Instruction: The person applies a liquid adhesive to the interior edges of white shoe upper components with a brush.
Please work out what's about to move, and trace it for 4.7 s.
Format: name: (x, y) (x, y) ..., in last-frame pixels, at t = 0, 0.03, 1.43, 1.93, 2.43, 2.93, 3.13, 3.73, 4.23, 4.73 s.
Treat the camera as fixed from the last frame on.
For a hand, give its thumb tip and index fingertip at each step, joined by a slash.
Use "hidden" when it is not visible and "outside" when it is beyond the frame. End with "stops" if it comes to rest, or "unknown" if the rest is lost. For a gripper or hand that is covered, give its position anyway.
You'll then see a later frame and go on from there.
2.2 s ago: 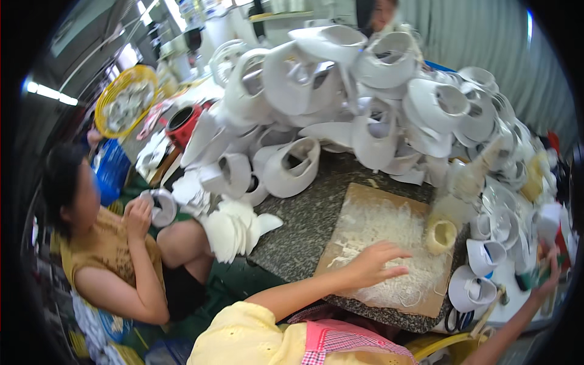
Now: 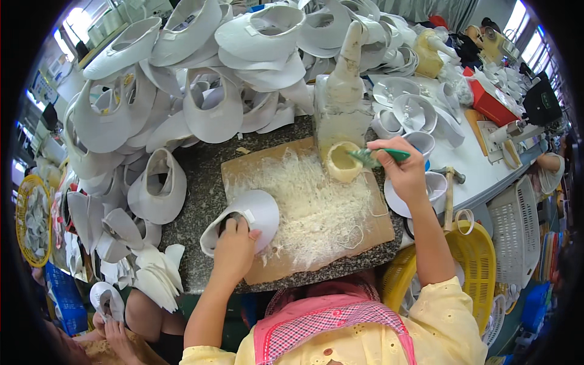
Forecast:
green glue brush: (377, 157) (373, 159) (280, 182) (373, 158) (381, 180) (303, 213) (273, 183) (272, 180) (263, 204) (356, 161)
white shoe upper: (243, 222) (242, 222) (259, 216) (220, 209) (255, 212) (237, 205) (233, 208) (224, 204) (222, 205) (241, 188)
left hand: (257, 235)/(242, 221) (258, 236)/(241, 222) (275, 262)/(267, 238) (212, 243)/(212, 229) (246, 224)/(260, 202) (200, 227)/(249, 198) (190, 227)/(244, 197) (183, 233)/(234, 197) (173, 223)/(225, 188) (249, 190)/(256, 199)
right hand: (378, 158)/(373, 155) (379, 153)/(374, 150) (284, 179)/(280, 176) (381, 151)/(380, 153) (390, 169)/(389, 171) (307, 209)/(302, 206) (277, 183)/(272, 179) (272, 178)/(268, 181) (272, 204)/(271, 198) (363, 159)/(366, 154)

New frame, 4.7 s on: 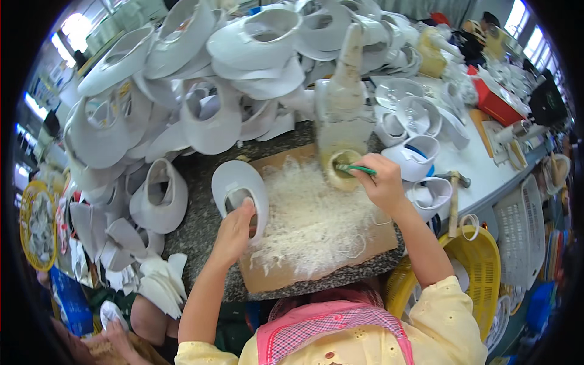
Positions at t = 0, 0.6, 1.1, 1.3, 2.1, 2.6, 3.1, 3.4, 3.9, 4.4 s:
green glue brush: (356, 169) (360, 175) (365, 201) (329, 206) (311, 243) (334, 230) (293, 261) (322, 233) (332, 236) (320, 253)
white shoe upper: (240, 197) (252, 201) (241, 236) (262, 234) (265, 230) (286, 219) (278, 224) (277, 226) (278, 228) (283, 225)
left hand: (247, 200)/(255, 208) (237, 246)/(240, 231) (272, 234)/(259, 210) (267, 231)/(255, 202) (191, 234)/(256, 202) (299, 223)/(286, 215) (244, 252)/(234, 242) (247, 253)/(239, 242) (257, 254)/(251, 238) (263, 250)/(262, 239)
right hand: (364, 166)/(366, 161) (366, 177)/(367, 172) (382, 191)/(376, 189) (345, 198)/(340, 195) (314, 242)/(307, 243) (342, 231)/(339, 226) (306, 266)/(296, 262) (332, 236)/(320, 233) (338, 234)/(330, 234) (328, 248)/(317, 237)

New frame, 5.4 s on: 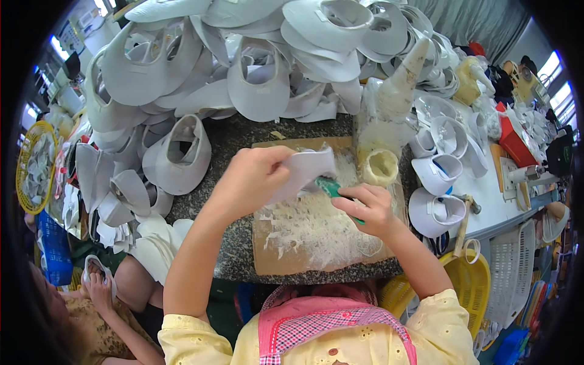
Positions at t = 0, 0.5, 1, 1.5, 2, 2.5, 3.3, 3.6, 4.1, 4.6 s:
green glue brush: (336, 193) (381, 204) (431, 194) (346, 176) (361, 198) (395, 205) (290, 212) (293, 217) (323, 229) (346, 235)
white shoe upper: (299, 173) (299, 168) (285, 167) (321, 188) (293, 203) (292, 207) (291, 213) (290, 211) (291, 212) (288, 198)
left hand: (282, 171)/(290, 158) (268, 178)/(280, 162) (279, 215)/(289, 199) (325, 244)/(326, 228) (297, 252)/(301, 237) (284, 257)/(290, 243) (283, 259)/(284, 247) (283, 258)/(284, 246) (282, 260)/(284, 248) (278, 239)/(281, 229)
right hand: (349, 204)/(340, 199) (389, 204)/(393, 197) (437, 194)/(440, 186) (339, 176)/(338, 167) (367, 186)/(367, 180) (404, 204)/(405, 194) (304, 214)/(287, 216) (307, 218)/(291, 218) (328, 229)/(320, 227) (356, 235)/(353, 230)

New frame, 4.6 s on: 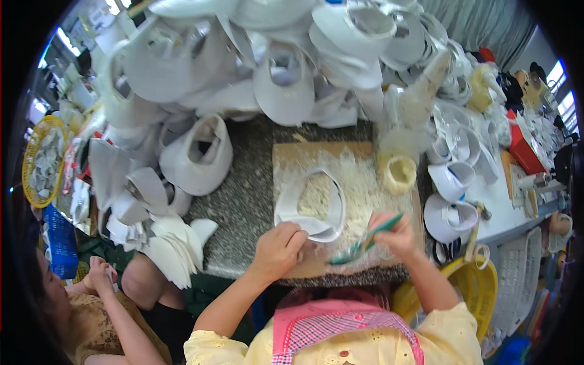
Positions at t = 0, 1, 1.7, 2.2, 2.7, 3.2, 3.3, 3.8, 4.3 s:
green glue brush: (365, 241) (373, 234) (444, 196) (476, 213) (476, 243) (477, 249) (506, 251) (438, 231) (466, 223)
white shoe upper: (310, 204) (359, 8) (348, 5) stops
white shoe upper: (451, 180) (451, 180) (444, 177) (470, 198) (471, 225) (477, 225) (500, 188) (246, 157) (267, 209)
left hand: (299, 243)/(303, 234) (304, 12)/outside (333, 178)/(332, 157) (433, 203)/(454, 181) (419, 184)/(433, 176) (450, 214)/(475, 217) (485, 192)/(491, 177) (279, 184)/(244, 146) (283, 226)/(271, 210)
right hand: (374, 240)/(371, 235) (387, 226)/(383, 220) (444, 189)/(442, 189) (475, 205)/(474, 210) (476, 235)/(472, 237) (478, 247)/(475, 245) (511, 247)/(504, 245) (438, 224)/(433, 219) (475, 213)/(473, 204)

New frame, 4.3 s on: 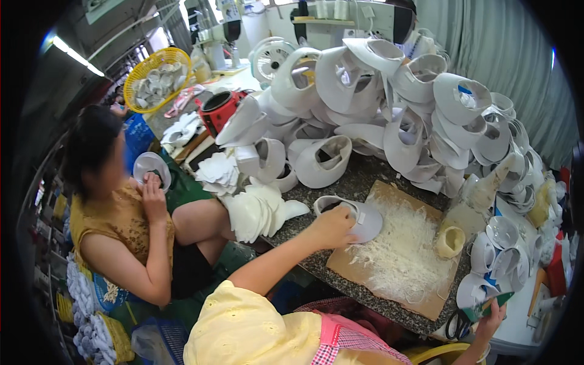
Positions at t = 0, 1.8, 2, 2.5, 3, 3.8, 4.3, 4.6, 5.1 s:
green glue brush: (486, 308) (400, 216) (399, 256) (462, 257) (420, 226) (457, 245) (449, 263) (406, 255) (409, 249)
white shoe upper: (351, 219) (371, 236) (369, 236) (361, 223) (373, 216) (383, 207) (359, 236) (372, 238) (381, 237)
left hand: (354, 239)/(352, 223) (351, 264)/(362, 250) (352, 261)/(359, 248) (355, 238)/(358, 225) (355, 202)/(380, 218) (389, 230)/(384, 226) (375, 245)/(380, 234) (350, 200)/(382, 218) (360, 197)/(396, 219)
right hand: (497, 300)/(499, 293) (400, 227)/(399, 219) (401, 258)/(401, 249) (471, 262)/(473, 255) (420, 235)/(424, 224) (458, 247)/(460, 241) (452, 267)/(457, 259) (411, 255)/(415, 248) (409, 257)/(410, 251)

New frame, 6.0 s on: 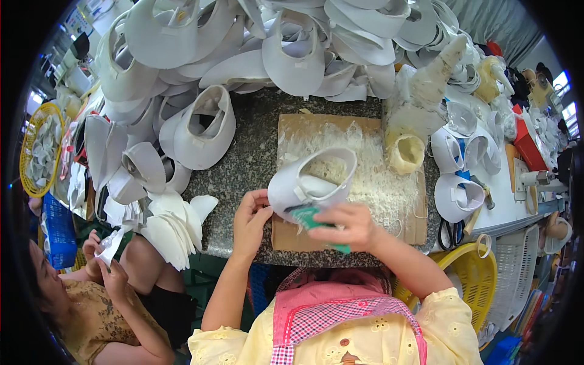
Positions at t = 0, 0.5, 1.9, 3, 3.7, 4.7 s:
green glue brush: (315, 224) (370, 192) (455, 171) (445, 164) (340, 150) (291, 202)
white shoe upper: (310, 184) (319, 180) (308, 155) (304, 125) (319, 166) (294, 188)
left hand: (271, 207)/(270, 194) (283, 201)/(283, 186) (267, 175)/(282, 141) (241, 148)/(252, 120) (326, 224)/(329, 208) (292, 238)/(294, 226)
right hand: (328, 238)/(319, 236) (378, 189)/(367, 192) (460, 174)/(459, 169) (449, 172)/(453, 163) (337, 152)/(336, 142) (314, 201)/(296, 200)

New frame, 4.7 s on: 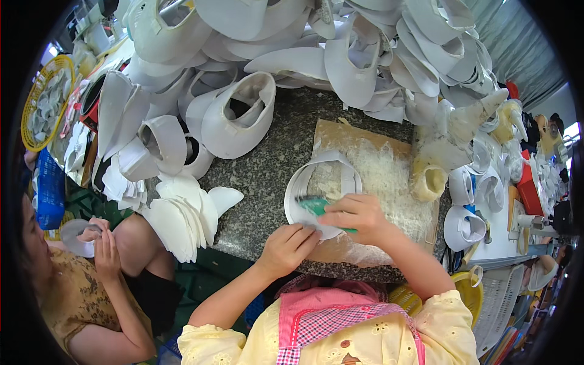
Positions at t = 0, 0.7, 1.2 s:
green glue brush: (321, 210) (331, 208) (377, 237)
white shoe upper: (321, 194) (321, 195) (318, 139)
left hand: (310, 244)/(316, 233) (311, 247)/(315, 235) (280, 146)/(282, 136)
right hand: (342, 212)/(329, 209) (342, 214)/(336, 213) (389, 231)/(385, 224)

